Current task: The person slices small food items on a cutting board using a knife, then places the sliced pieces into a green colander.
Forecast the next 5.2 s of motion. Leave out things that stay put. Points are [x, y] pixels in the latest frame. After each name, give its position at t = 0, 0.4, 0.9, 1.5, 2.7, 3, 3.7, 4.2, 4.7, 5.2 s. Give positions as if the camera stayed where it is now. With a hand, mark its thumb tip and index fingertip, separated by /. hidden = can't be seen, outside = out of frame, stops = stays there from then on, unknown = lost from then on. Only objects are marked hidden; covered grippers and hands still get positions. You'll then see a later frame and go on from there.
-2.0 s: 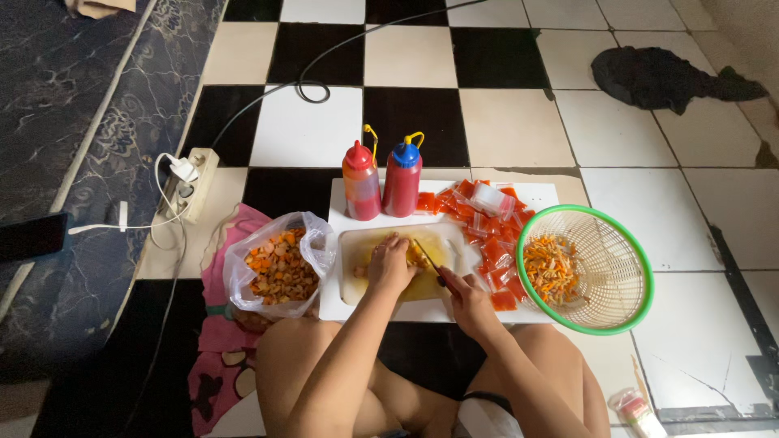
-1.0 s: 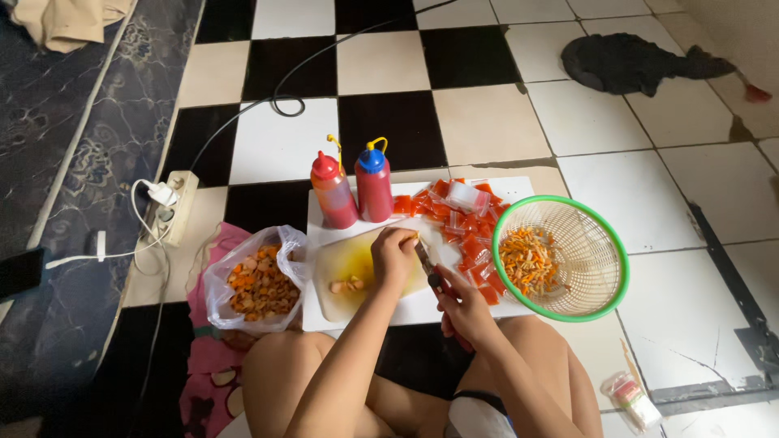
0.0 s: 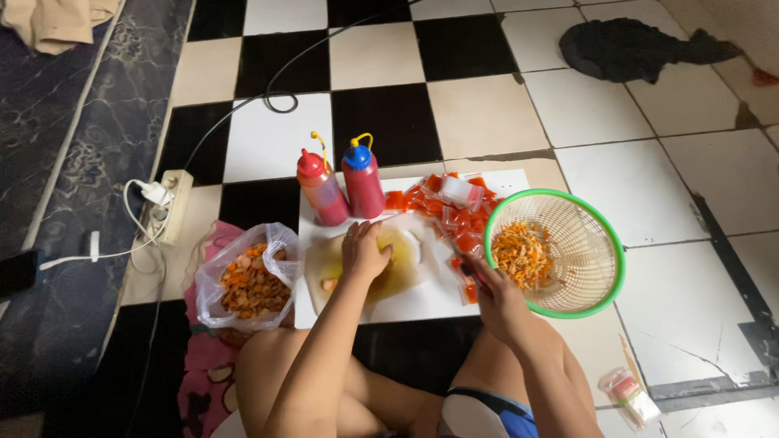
red-handled kitchen knife: [467, 266] [428, 276] [430, 280] [429, 287] [556, 245] [460, 256] [426, 265] [428, 287] [425, 302] [451, 270]
handful of sliced food strips: [392, 266] [399, 276] [404, 268] [409, 269] [521, 256] hidden hidden hidden hidden hidden
left hand: [394, 245]/[386, 224] [401, 301]/[393, 238] [408, 280]/[401, 268] [414, 278]/[408, 268] [512, 257]/[523, 250] [411, 234]/[416, 228] [374, 240]/[370, 238] [381, 272]/[380, 273] [398, 281]/[397, 275] [424, 256]/[428, 242]
right hand: [479, 287]/[469, 251] [450, 298]/[434, 270] [451, 304]/[437, 276] [441, 312]/[434, 280] [555, 273]/[564, 241] [471, 282]/[471, 250] [435, 289]/[430, 255] [445, 310]/[435, 283] [435, 326]/[428, 300] [460, 297]/[458, 268]

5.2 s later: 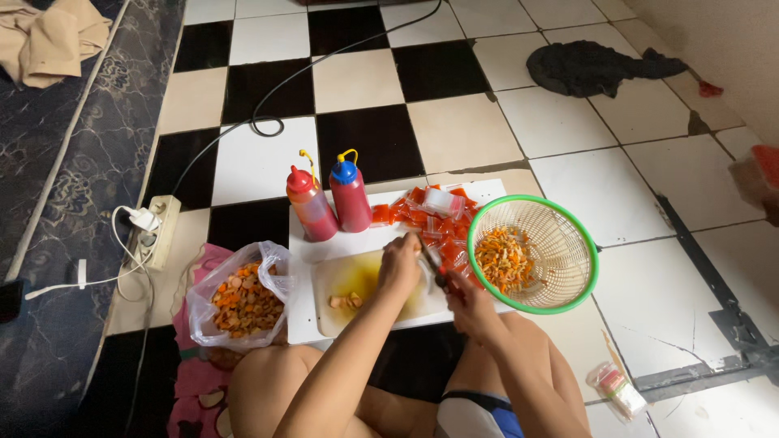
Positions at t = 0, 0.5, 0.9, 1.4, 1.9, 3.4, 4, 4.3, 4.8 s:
red-handled kitchen knife: [438, 274] [529, 252] [407, 295] [398, 294] [389, 296] [392, 295] [385, 299] [394, 304] [381, 292]
small sausage pieces: [346, 301] [346, 301] [346, 301] hidden hidden [368, 276] hidden hidden hidden
left hand: [413, 263]/[416, 249] [491, 254]/[498, 253] [372, 278]/[373, 273] [369, 291]/[368, 280] [372, 281]/[371, 274] [368, 278]/[368, 281] stops
right hand: [449, 298]/[445, 271] [528, 281]/[532, 250] [418, 316]/[410, 287] [410, 313]/[400, 288] [402, 317]/[392, 293] [404, 316]/[393, 293] [399, 317]/[387, 292] [408, 323]/[396, 300] [394, 313]/[383, 290]

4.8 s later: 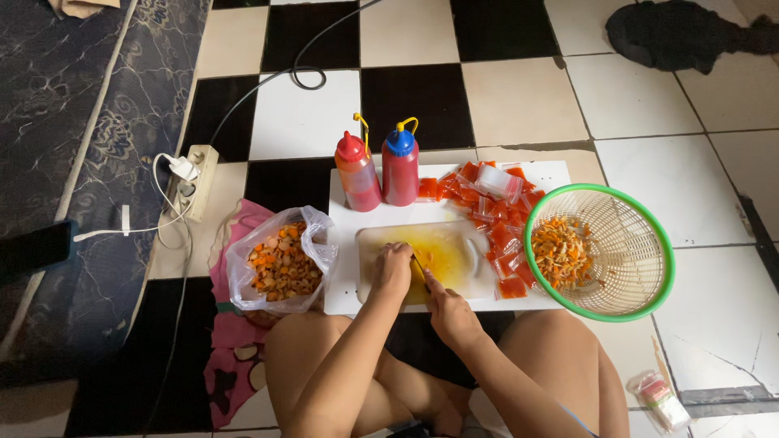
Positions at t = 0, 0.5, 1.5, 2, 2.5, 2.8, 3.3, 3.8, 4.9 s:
red-handled kitchen knife: [425, 275] [438, 282] [439, 284] [426, 277] [433, 288] [428, 278] [431, 279] [428, 286] [438, 295]
right hand: [438, 299]/[427, 273] [452, 310]/[440, 283] [452, 310]/[441, 284] [438, 298]/[427, 273] [448, 311]/[437, 282] [441, 301]/[429, 274] [442, 304]/[432, 278] [441, 313]/[432, 282] [453, 318]/[441, 290]

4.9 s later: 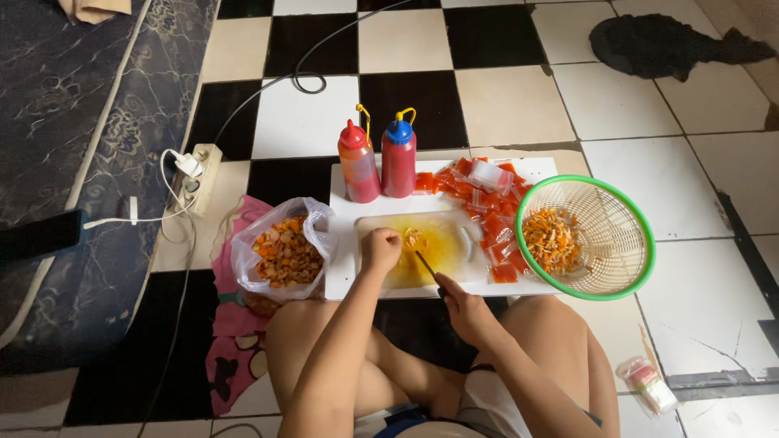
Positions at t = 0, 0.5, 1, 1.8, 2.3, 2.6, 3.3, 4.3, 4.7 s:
red-handled kitchen knife: [435, 276] [428, 268] [424, 272] [420, 271] [425, 275] [420, 268] [427, 276] [423, 267] [414, 266]
left hand: [397, 238]/[399, 237] [401, 264]/[399, 255] [393, 251]/[393, 249] [398, 249]/[401, 250] [397, 249]/[399, 248] [397, 244]/[399, 245] [397, 252]/[397, 248] stops
right hand: [449, 298]/[437, 272] [439, 288]/[430, 261] [434, 295]/[426, 265] [434, 292]/[424, 267] [442, 303]/[431, 274] [436, 291]/[424, 264] [442, 302]/[430, 276] [438, 294]/[425, 267] [430, 287]/[417, 260]

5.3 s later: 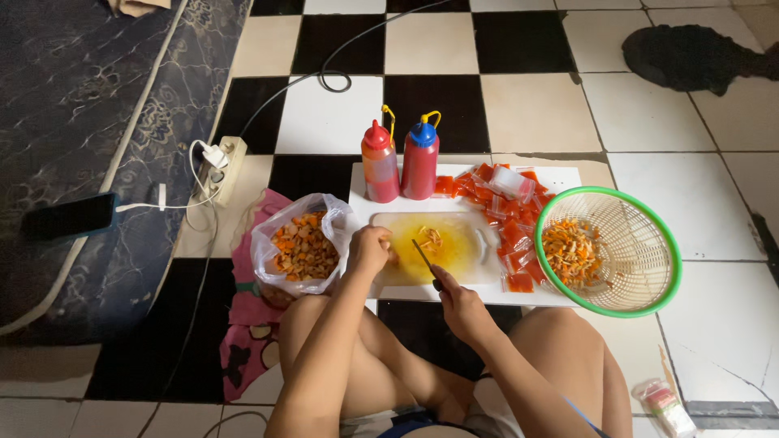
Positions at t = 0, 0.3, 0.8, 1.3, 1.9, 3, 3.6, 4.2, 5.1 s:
small sausage pieces: [391, 255] [396, 259] [408, 246] hidden hidden hidden hidden hidden hidden
left hand: [387, 245]/[390, 238] [398, 263]/[397, 258] [405, 249]/[404, 244] [410, 245]/[411, 241] [406, 242]/[408, 243] [406, 249]/[408, 246] [407, 248]/[409, 247] [409, 254]/[409, 254] [407, 257]/[409, 259]
right hand: [444, 295]/[432, 266] [443, 297]/[433, 271] [451, 286]/[443, 256] [441, 292]/[432, 265] [433, 284]/[426, 258] [445, 295]/[436, 270] [435, 285]/[427, 260] [447, 299]/[436, 272] [451, 300]/[440, 275]

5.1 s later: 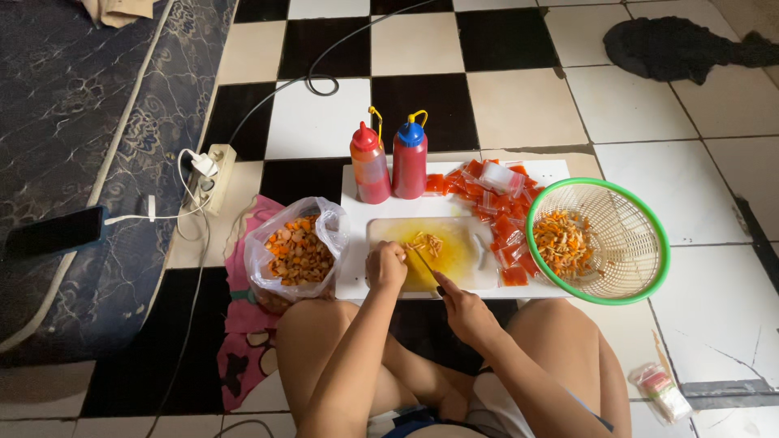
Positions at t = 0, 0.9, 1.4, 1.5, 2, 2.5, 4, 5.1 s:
red-handled kitchen knife: [433, 274] [428, 280] [420, 271] [422, 273] [423, 278] [448, 265] [343, 245] [349, 243]
handful of sliced food strips: [427, 245] [427, 245] [427, 245] [427, 245] [427, 245] [425, 239] [411, 247] [411, 247]
left hand: [401, 257]/[403, 259] [400, 254]/[401, 255] [399, 255]/[399, 254] [399, 254]/[399, 253] [396, 254]/[398, 253] [427, 259]/[428, 248] [307, 258]/[292, 242] [303, 257]/[304, 253]
right hand: [446, 297]/[434, 273] [441, 303]/[430, 278] [435, 296]/[423, 272] [434, 296]/[424, 271] [438, 302]/[426, 275] [456, 285]/[448, 259] [350, 263]/[346, 242] [360, 262]/[355, 241]

